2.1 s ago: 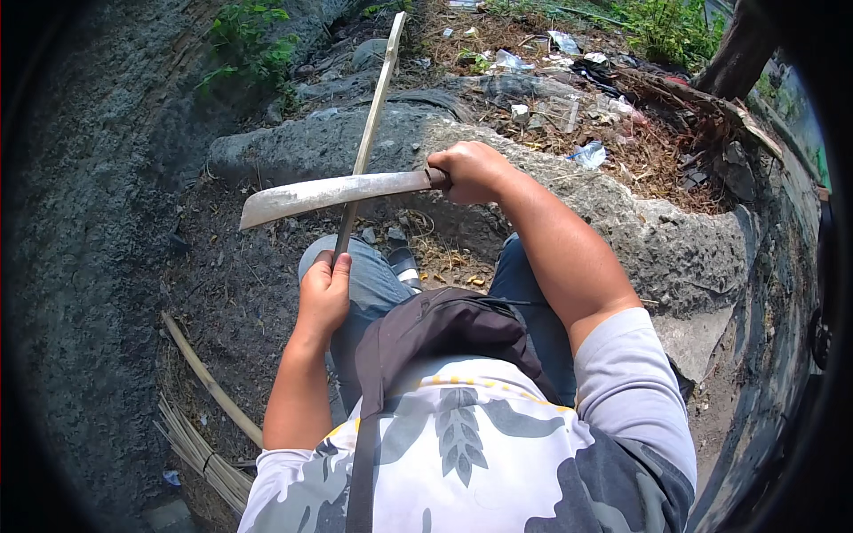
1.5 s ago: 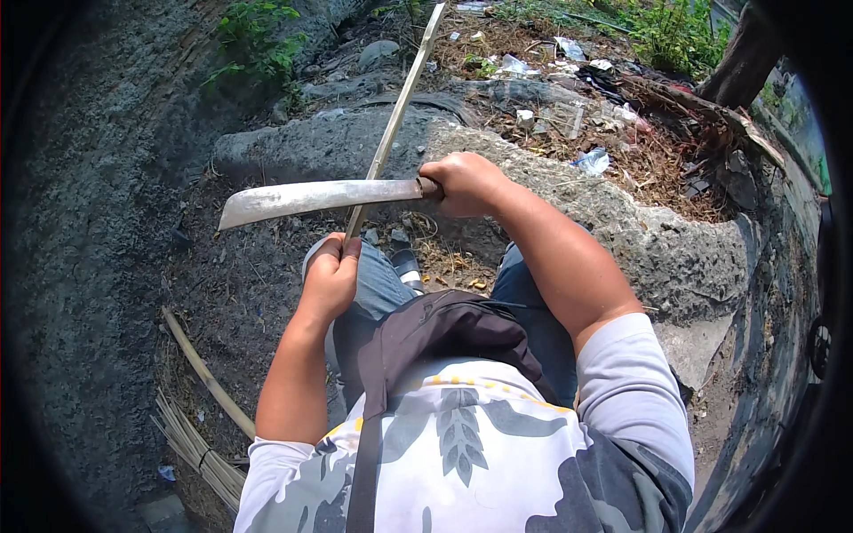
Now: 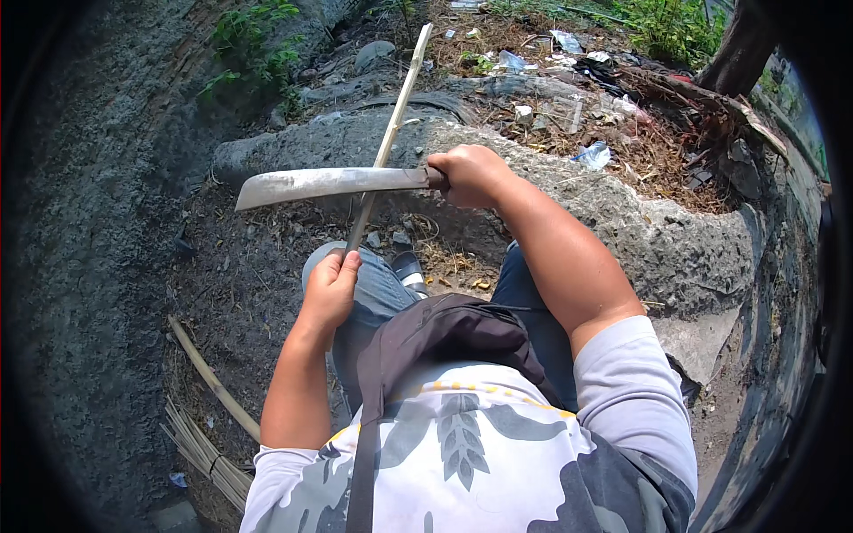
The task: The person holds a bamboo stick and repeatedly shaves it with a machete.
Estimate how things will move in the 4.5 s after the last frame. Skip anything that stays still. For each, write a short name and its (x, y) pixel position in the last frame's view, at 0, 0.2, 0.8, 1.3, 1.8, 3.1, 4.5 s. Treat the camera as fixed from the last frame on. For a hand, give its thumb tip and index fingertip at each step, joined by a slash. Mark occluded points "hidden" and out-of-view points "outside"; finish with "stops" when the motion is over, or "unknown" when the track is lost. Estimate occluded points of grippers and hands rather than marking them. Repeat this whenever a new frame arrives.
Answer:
machete with a dark handle: (352, 180) (391, 129) (387, 123) (460, 72) (463, 74) (368, 155) (365, 176)
long bamboo stick: (380, 160) (371, 180) (334, 181) (364, 206) (349, 168) (373, 145) (384, 154)
left hand: (351, 254)/(355, 272) (340, 265)/(344, 280) (314, 275)/(319, 290) (323, 289)/(323, 306) (325, 273)/(325, 282) (339, 222)/(335, 226) (343, 234)/(339, 238)
right hand: (453, 183)/(443, 175) (475, 165)/(466, 154) (471, 165)/(466, 154) (494, 145)/(495, 136) (500, 144)/(503, 133) (464, 174)/(457, 166) (456, 180)/(450, 171)

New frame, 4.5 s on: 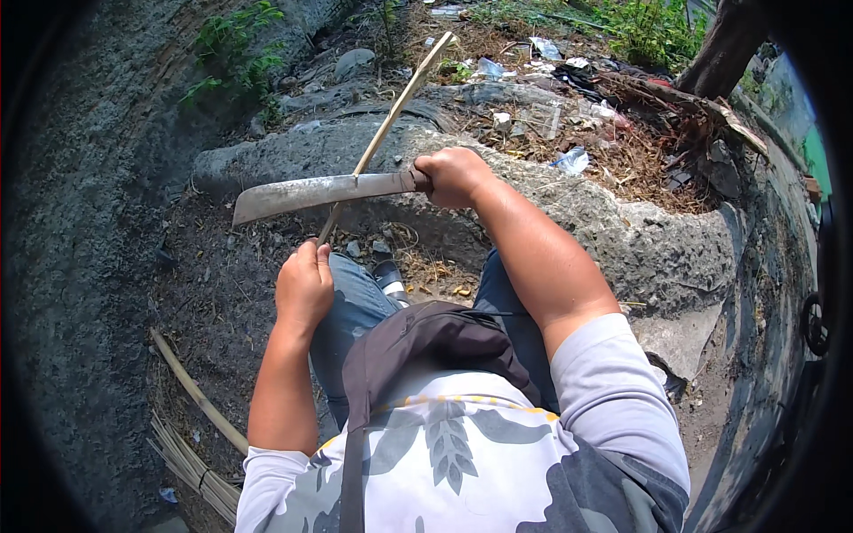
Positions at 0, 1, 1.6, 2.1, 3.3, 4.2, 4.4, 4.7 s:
machete with a dark handle: (344, 188) (402, 102) (439, 68) (323, 154) (324, 169) (352, 168) (347, 176) (371, 153)
long bamboo stick: (363, 165) (331, 198) (317, 181) (350, 151) (349, 138) (393, 150) (397, 146) (392, 171)
left hand: (324, 246)/(319, 250) (292, 279)/(290, 278) (291, 282)/(296, 284) (317, 247)/(327, 258) (344, 214)/(344, 224) (365, 225)/(366, 238) (366, 223)/(370, 235) (361, 241)/(365, 252)
right hand: (434, 189)/(428, 181) (467, 164)/(462, 156) (462, 143)/(465, 133) (423, 183)/(416, 169) (424, 198)/(413, 187) (437, 192)/(423, 184) (436, 193)/(421, 185) (449, 184)/(438, 178)

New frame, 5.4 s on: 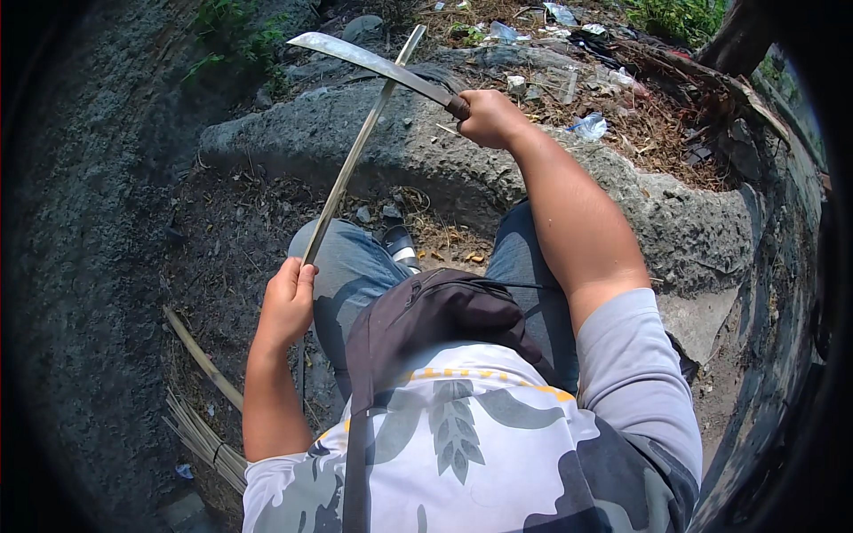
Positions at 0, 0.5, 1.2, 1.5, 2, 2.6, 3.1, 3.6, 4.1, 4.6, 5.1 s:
machete with a dark handle: (391, 69) (384, 90) (400, 76) (333, 168) (332, 163) (355, 112) (340, 148) (343, 137) (345, 111) (350, 138) (337, 174)
long bamboo stick: (346, 171) (357, 174) (361, 158) (374, 136) (367, 129) (372, 127) (375, 122) (386, 124) (368, 131) (373, 158) (376, 154)
left hand: (311, 265)/(314, 274) (319, 257)/(321, 266) (324, 237)/(321, 246) (335, 227)/(332, 235) (327, 227)/(325, 236) (334, 225)/(331, 232) (330, 229)/(329, 234) (340, 214)/(335, 222) (329, 223)/(327, 231) (329, 242)/(326, 248) (333, 238)/(328, 247)
right hand: (468, 125)/(461, 115) (467, 133)/(455, 125) (465, 130)/(459, 123) (436, 161)/(423, 150) (434, 167)/(423, 157) (453, 142)/(443, 132) (446, 162)/(429, 151) (446, 150)/(433, 142) (442, 150)/(432, 142) (444, 153)/(434, 144) (440, 165)/(426, 155)

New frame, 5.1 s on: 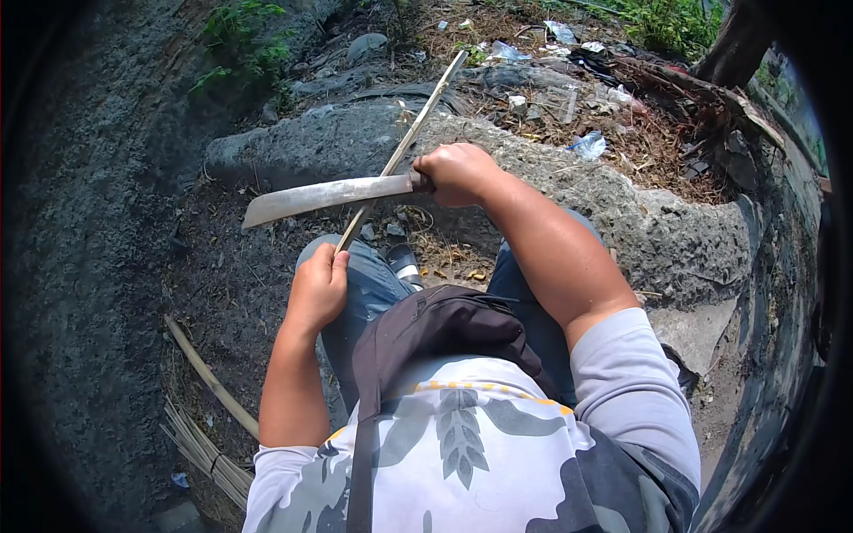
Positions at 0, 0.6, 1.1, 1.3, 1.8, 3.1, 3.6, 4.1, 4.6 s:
machete with a dark handle: (346, 191) (358, 182) (500, 44) (490, 43) (486, 42) (407, 75) (442, 53) (484, 40) (408, 73)
long bamboo stick: (385, 172) (372, 198) (320, 212) (295, 197) (300, 186) (336, 217) (336, 211) (235, 109) (237, 124)
left hand: (342, 252)/(337, 261) (319, 274)/(313, 280) (290, 318)/(294, 325) (287, 305)/(293, 311) (287, 303)/(290, 308) (303, 303)/(298, 305) (300, 300)/(295, 301) (275, 181)/(297, 172) (335, 167)/(348, 157)
right hand: (447, 184)/(433, 174) (453, 182)/(441, 174) (501, 123)/(508, 122) (497, 123)/(506, 119) (492, 122)/(502, 119) (475, 135)/(470, 123) (459, 133)/(473, 128) (455, 118)/(464, 121) (419, 164)/(432, 157)

